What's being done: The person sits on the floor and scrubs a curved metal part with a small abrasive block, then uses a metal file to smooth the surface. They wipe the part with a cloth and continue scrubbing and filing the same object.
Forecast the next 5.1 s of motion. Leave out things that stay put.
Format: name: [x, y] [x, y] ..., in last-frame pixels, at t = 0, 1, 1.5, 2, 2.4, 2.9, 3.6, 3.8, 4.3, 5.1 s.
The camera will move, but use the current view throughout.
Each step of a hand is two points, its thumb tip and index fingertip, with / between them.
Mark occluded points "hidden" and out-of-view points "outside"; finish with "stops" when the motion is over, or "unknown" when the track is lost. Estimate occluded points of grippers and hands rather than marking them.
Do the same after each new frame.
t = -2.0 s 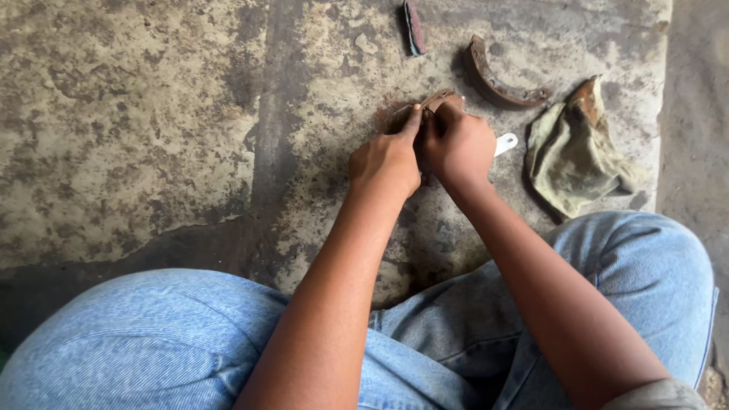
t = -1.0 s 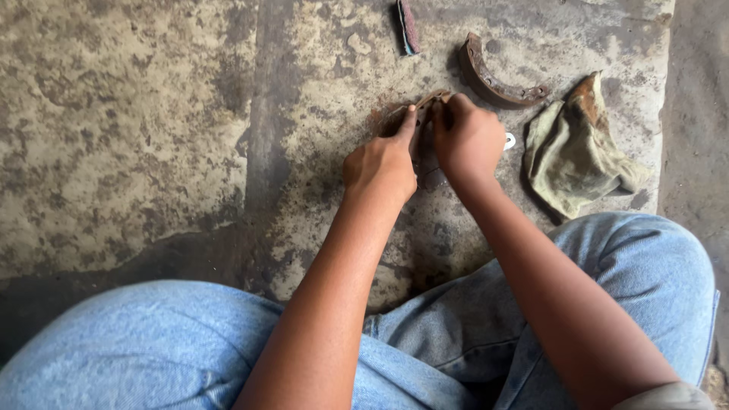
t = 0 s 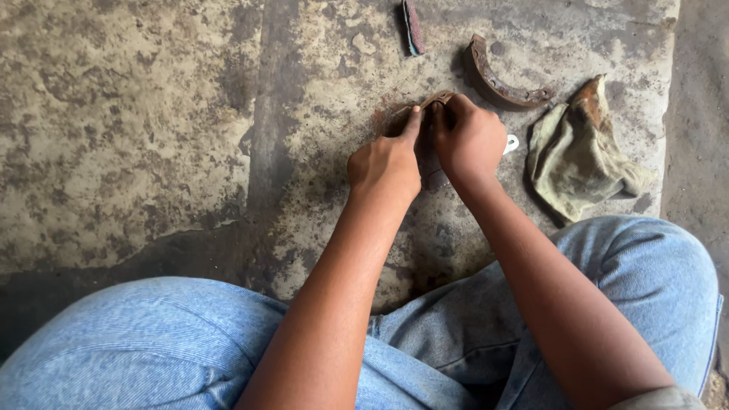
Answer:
small dark abrasive piece: [440, 105] [437, 110] [432, 117] [427, 123] [421, 123] [419, 137] hidden hidden hidden hidden
right hand: [436, 106]/[448, 114] [432, 113]/[440, 113] [456, 97]/[466, 110] [428, 126]/[437, 132] [421, 124]/[429, 126] [420, 141]/[431, 140] [417, 161]/[432, 165] [426, 136]/[439, 145] [426, 129]/[438, 137] [420, 134]/[433, 143]

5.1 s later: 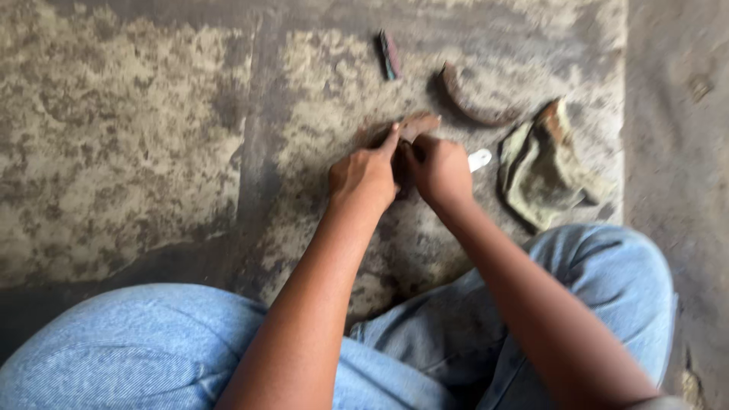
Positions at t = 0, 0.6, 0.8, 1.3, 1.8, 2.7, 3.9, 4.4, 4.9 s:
rusty curved metal brake shoe: [403, 138] [404, 136] [406, 137] [406, 136] [410, 134] [402, 146] [411, 143] [413, 144] [403, 169]
small dark abrasive piece: hidden hidden hidden hidden hidden hidden [470, 120] [431, 127] [425, 115]
left hand: [390, 189]/[394, 126] [383, 170]/[395, 119] [377, 174]/[396, 124] [379, 175]/[394, 123] [380, 170]/[398, 121] [379, 180]/[392, 126] [390, 186]/[393, 130] [387, 188]/[389, 136] [395, 163]/[380, 111]
right hand: [402, 145]/[415, 153] [401, 162]/[415, 167] [406, 144]/[417, 152] [406, 139]/[416, 144] [412, 134]/[426, 145] [397, 171]/[405, 172] [471, 124]/[479, 128] [434, 125]/[442, 131] [426, 117]/[436, 122]

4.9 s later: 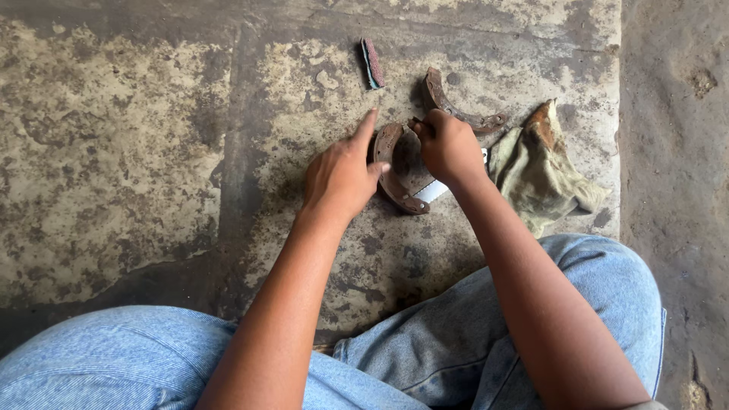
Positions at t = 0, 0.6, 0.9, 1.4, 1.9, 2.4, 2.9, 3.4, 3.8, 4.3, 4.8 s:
small dark abrasive piece: [412, 123] [393, 158] [386, 162] [397, 143] hidden hidden hidden hidden hidden hidden hidden
left hand: [380, 171]/[365, 119] [391, 185]/[372, 142] [379, 184]/[372, 130] [385, 189]/[380, 136] [384, 195]/[378, 145] [381, 191]/[380, 145] [375, 186]/[382, 141] [378, 184]/[380, 139] [371, 165]/[379, 140] [363, 180]/[379, 140] [368, 176]/[373, 141]
right hand: [413, 124]/[424, 129] [396, 154]/[406, 156] [384, 154]/[396, 153] [396, 144]/[406, 148] [395, 150]/[409, 157] [396, 149]/[408, 156] [388, 154]/[398, 158] [390, 150]/[402, 152] [396, 142]/[410, 149] [393, 148]/[404, 153] [432, 119]/[441, 128]

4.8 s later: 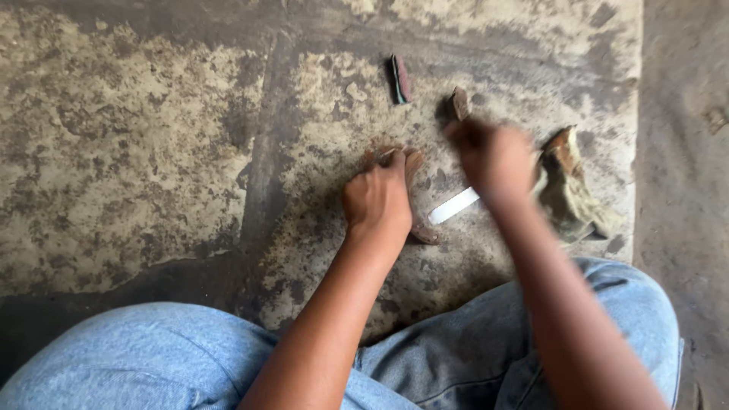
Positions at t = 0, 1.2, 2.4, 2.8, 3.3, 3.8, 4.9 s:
rusty curved metal brake shoe: [411, 194] [415, 121] [406, 104] [385, 131] [386, 111] [407, 152] [387, 187]
small dark abrasive piece: hidden [503, 66] [509, 56] [518, 60] [451, 102] [458, 114] [454, 116]
left hand: [385, 185]/[390, 151] [400, 140]/[406, 110] [378, 134]/[386, 82] [350, 144]/[367, 105] [379, 133]/[369, 122] [405, 116]/[409, 110] [385, 155]/[386, 159]
right hand: [451, 132]/[459, 141] [506, 67]/[506, 91] [512, 54]/[510, 79] [518, 61]/[513, 86] [455, 108]/[456, 109] [463, 118]/[457, 116] [456, 119]/[450, 119]

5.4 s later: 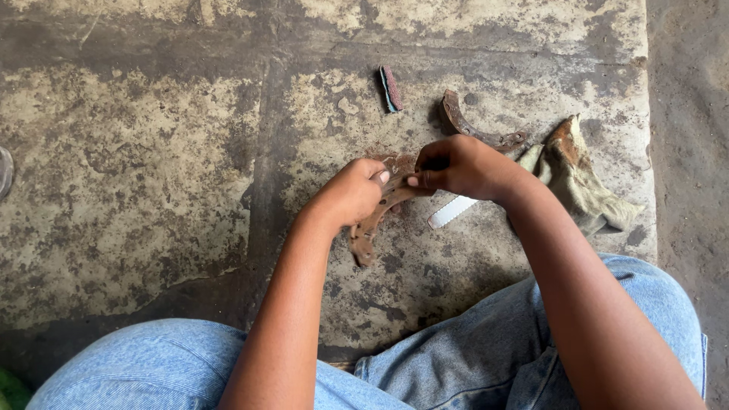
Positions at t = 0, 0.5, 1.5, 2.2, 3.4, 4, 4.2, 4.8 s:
rusty curved metal brake shoe: [379, 205] [363, 181] [353, 177] [353, 163] [353, 193] [358, 173] [358, 179] [361, 192]
small dark abrasive piece: hidden hidden [383, 180] [388, 169] [374, 194] [381, 184] [373, 206] [376, 200]
left hand: [379, 181]/[387, 175] [331, 126]/[349, 159] [349, 170]/[337, 153] [362, 226]/[344, 209] [353, 257]/[342, 149] [357, 226]/[350, 223] [355, 235]/[350, 230] [351, 244]/[348, 242]
right hand: [409, 183]/[424, 186] [407, 194]/[415, 204] [390, 186]/[381, 175] [391, 173]/[394, 166] [374, 201]/[380, 192] [385, 190]/[391, 180] [373, 210]/[376, 202] [374, 199]/[378, 193]

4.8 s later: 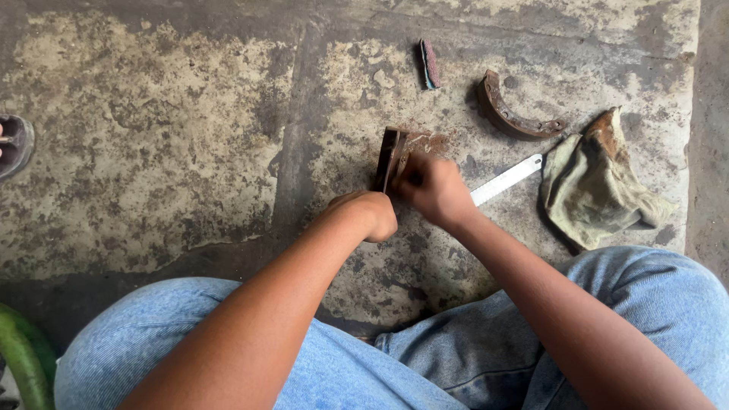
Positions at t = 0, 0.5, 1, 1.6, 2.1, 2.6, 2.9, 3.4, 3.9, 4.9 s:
rusty curved metal brake shoe: [387, 173] [390, 163] [389, 171] [390, 167] [385, 163] [387, 162] [391, 149] [401, 147] stops
left hand: [374, 224]/[369, 222] [379, 219]/[374, 221] [380, 219]/[373, 208] [375, 218]/[370, 219] [377, 217]/[372, 218] [375, 215]/[370, 212] [372, 204]/[359, 198] [360, 201]/[359, 201] [361, 201]/[363, 198] [365, 205]/[365, 203]
right hand: [401, 181]/[405, 175] [395, 187]/[404, 179] [400, 172]/[409, 166] [396, 178]/[402, 170] [389, 183]/[398, 174] [392, 171]/[400, 166] [389, 174]/[401, 167] [393, 186]/[405, 177] [402, 174]/[404, 158] [409, 170]/[411, 164]

